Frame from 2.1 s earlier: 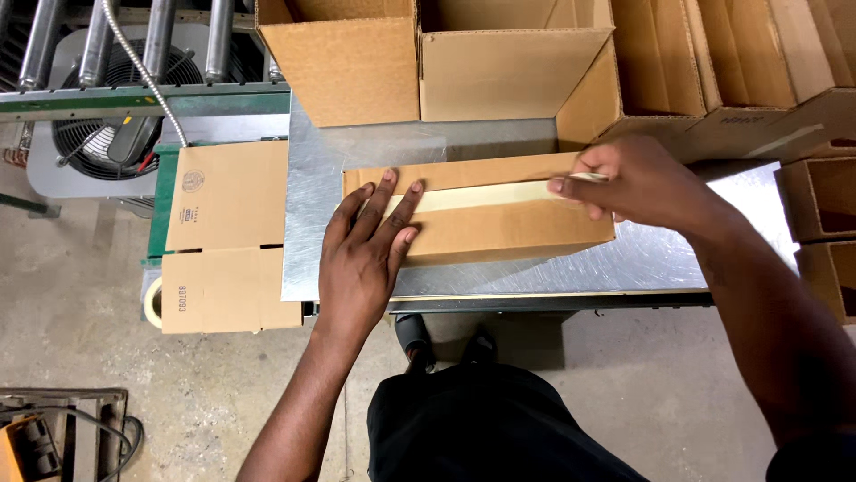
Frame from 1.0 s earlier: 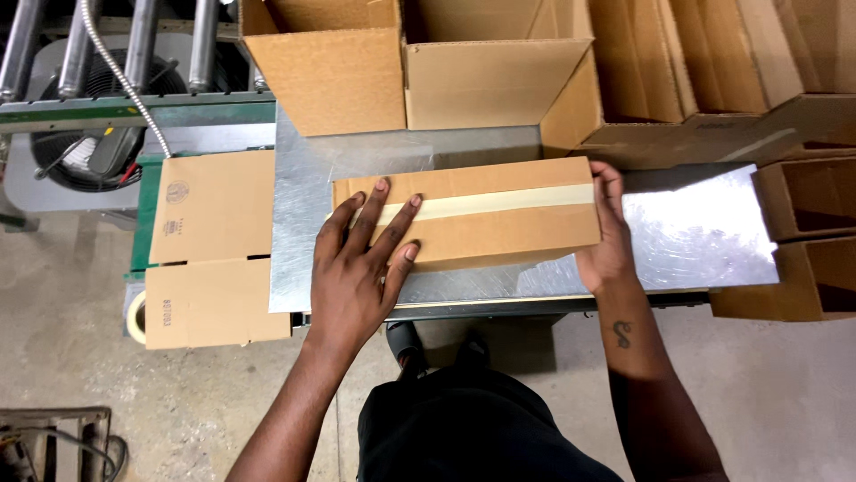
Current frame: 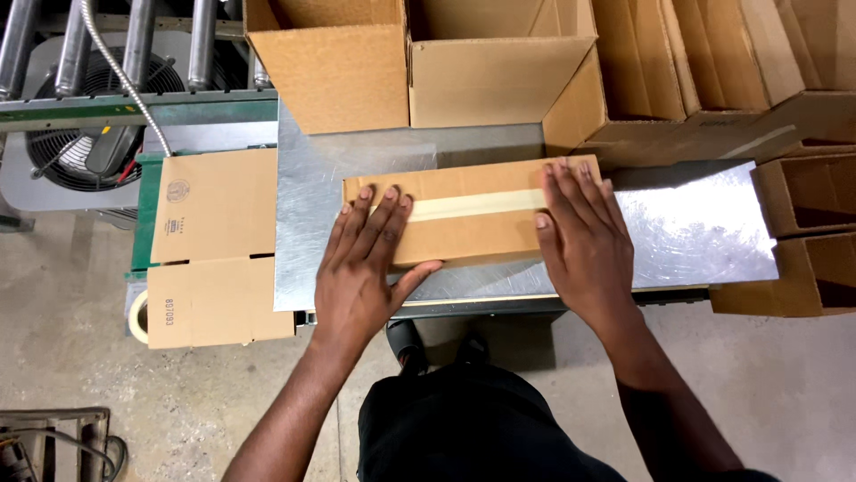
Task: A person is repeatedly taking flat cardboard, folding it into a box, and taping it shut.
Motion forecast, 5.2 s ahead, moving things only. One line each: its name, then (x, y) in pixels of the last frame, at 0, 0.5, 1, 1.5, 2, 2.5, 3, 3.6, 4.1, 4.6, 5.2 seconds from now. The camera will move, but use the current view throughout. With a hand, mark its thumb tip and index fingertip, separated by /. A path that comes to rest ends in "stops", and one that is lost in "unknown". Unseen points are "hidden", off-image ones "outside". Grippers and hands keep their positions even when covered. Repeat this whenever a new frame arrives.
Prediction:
long narrow cardboard box: (471, 212) (474, 216) (466, 224) (432, 187) (448, 159) (476, 125) (477, 116) stops
small Uline cardboard box: (217, 249) (217, 249) (217, 249) (217, 249) (217, 249) (217, 249) (221, 250) (145, 258) (295, 257) (551, 257) (630, 273)
left hand: (444, 264)/(407, 198) (431, 264)/(357, 192) (347, 246)/(333, 209) (330, 272)/(289, 227) (358, 235)/(327, 199) (388, 189)/(358, 160) (191, 278)/(151, 284) (33, 339)/(38, 332) unknown
right hand: (538, 218)/(544, 173) (546, 214)/(586, 163) (589, 213)/(582, 193) (585, 235)/(582, 194) (529, 213)/(558, 190) (531, 182)/(547, 188) (461, 235)/(456, 224) (436, 264)/(430, 255) (449, 308)/(451, 234) (585, 304)/(679, 263) (641, 328)/(684, 258)

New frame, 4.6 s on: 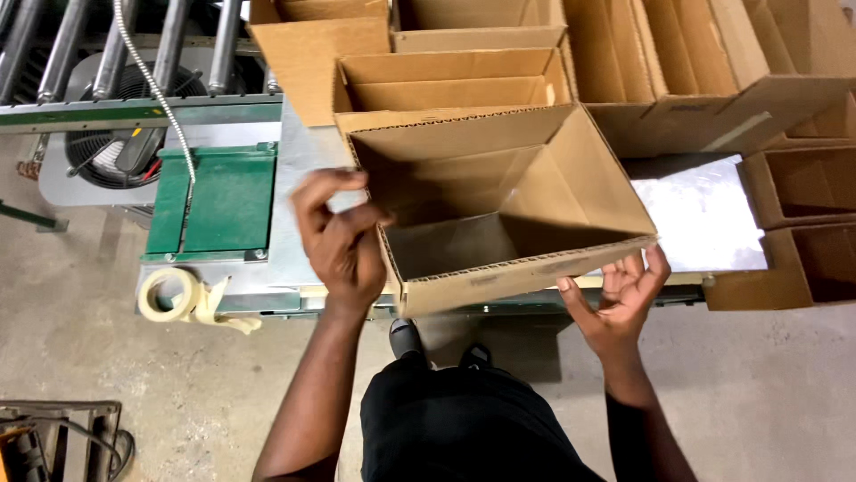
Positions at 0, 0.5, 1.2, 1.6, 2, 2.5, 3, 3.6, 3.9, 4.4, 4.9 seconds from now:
small Uline cardboard box: (492, 208) (550, 210) (522, 217) (501, 214) (491, 214) (470, 213) (463, 202) (460, 205) (452, 205) (456, 204) (460, 203)
strip of masking tape: (359, 300) (359, 300) (359, 300) (359, 300) (359, 300) (445, 319) (565, 345) (487, 197) stops
left hand: (373, 217)/(388, 221) (436, 346)/(445, 222) (444, 212)/(443, 163) (418, 215)/(434, 173) (430, 223)/(436, 184) (428, 224)/(434, 184) (420, 223)/(429, 179) (416, 224)/(420, 175) (419, 220)/(405, 181) (373, 191)/(372, 211) (369, 198)/(370, 220)
right hand: (560, 286)/(646, 243) (599, 296)/(642, 231) (561, 234)/(649, 138) (555, 214)/(541, 186) (438, 352)/(433, 348) (330, 301)/(347, 308) (570, 332)/(570, 312) (449, 195)/(447, 189) (438, 194)/(439, 190) (432, 199)/(431, 198) (435, 202)/(434, 196)

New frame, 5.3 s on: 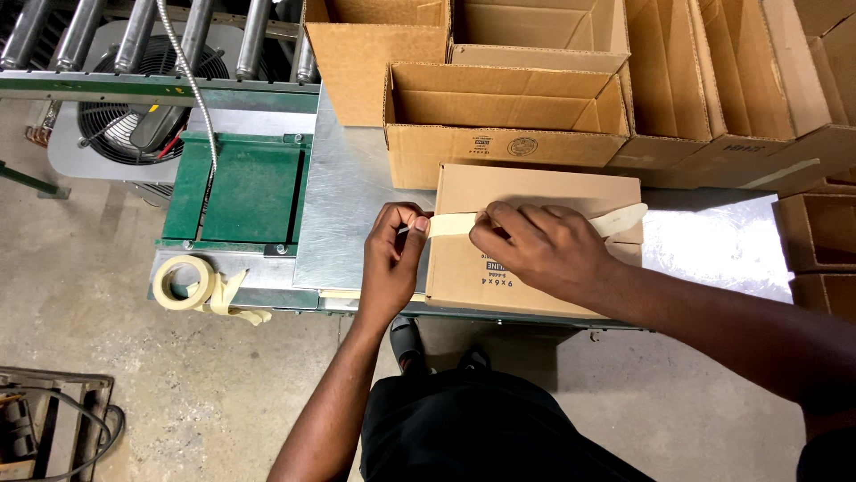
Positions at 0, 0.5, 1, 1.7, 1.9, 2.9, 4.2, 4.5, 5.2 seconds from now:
small Uline cardboard box: (535, 240) (533, 241) (530, 245) (530, 244) (531, 243) (532, 242) (530, 241) (528, 242) (552, 274)
strip of masking tape: (532, 224) (530, 226) (530, 229) (535, 234) (537, 233) (541, 234) (545, 236) (536, 238) (555, 275)
left hand: (419, 216)/(419, 237) (422, 226)/(420, 197) (460, 250)/(462, 200) (458, 253)/(463, 205) (458, 254)/(462, 204) (463, 253)/(466, 202) (490, 278)/(494, 221) (503, 286)/(508, 240) (473, 307)/(452, 249)
right hand: (487, 224)/(489, 225) (480, 224)/(489, 231) (484, 229)/(483, 225) (594, 242)/(577, 232) (615, 231)/(581, 227) (626, 240)/(605, 232) (672, 272)/(673, 232) (503, 305)/(510, 239) (623, 294)/(664, 254)

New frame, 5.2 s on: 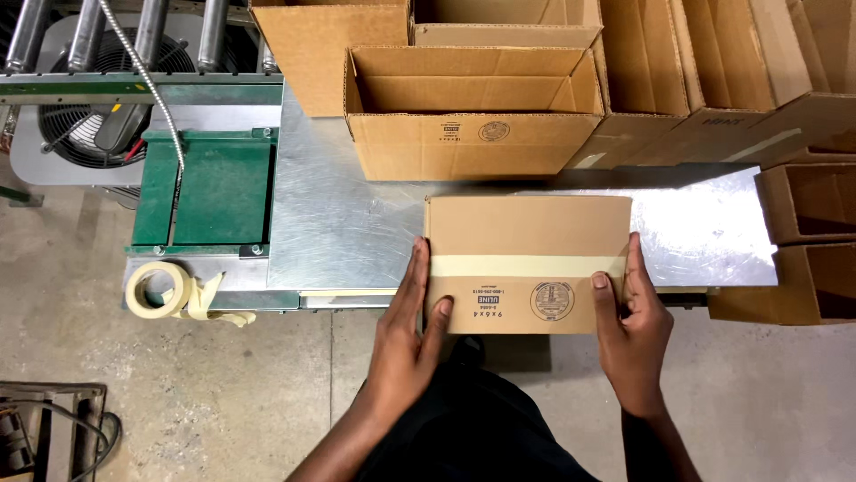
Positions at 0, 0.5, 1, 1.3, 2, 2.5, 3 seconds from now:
small Uline cardboard box: (527, 264) (448, 291) (289, 253) (304, 230) (328, 177) (311, 169) (278, 165)
strip of masking tape: (527, 266) (452, 342) hidden hidden hidden hidden hidden
left hand: (446, 303)/(421, 244) (304, 355)/(282, 296) (213, 322)/(190, 313) (225, 250)/(213, 243) (244, 182)/(260, 181) (230, 181)/(234, 183) (227, 276)/(235, 280)
right hand: (601, 280)/(642, 236) (574, 325)/(592, 281) (419, 336)/(426, 302) (389, 288)/(424, 218) (380, 270)/(387, 247) (364, 258)/(383, 204) (520, 275)/(525, 245)

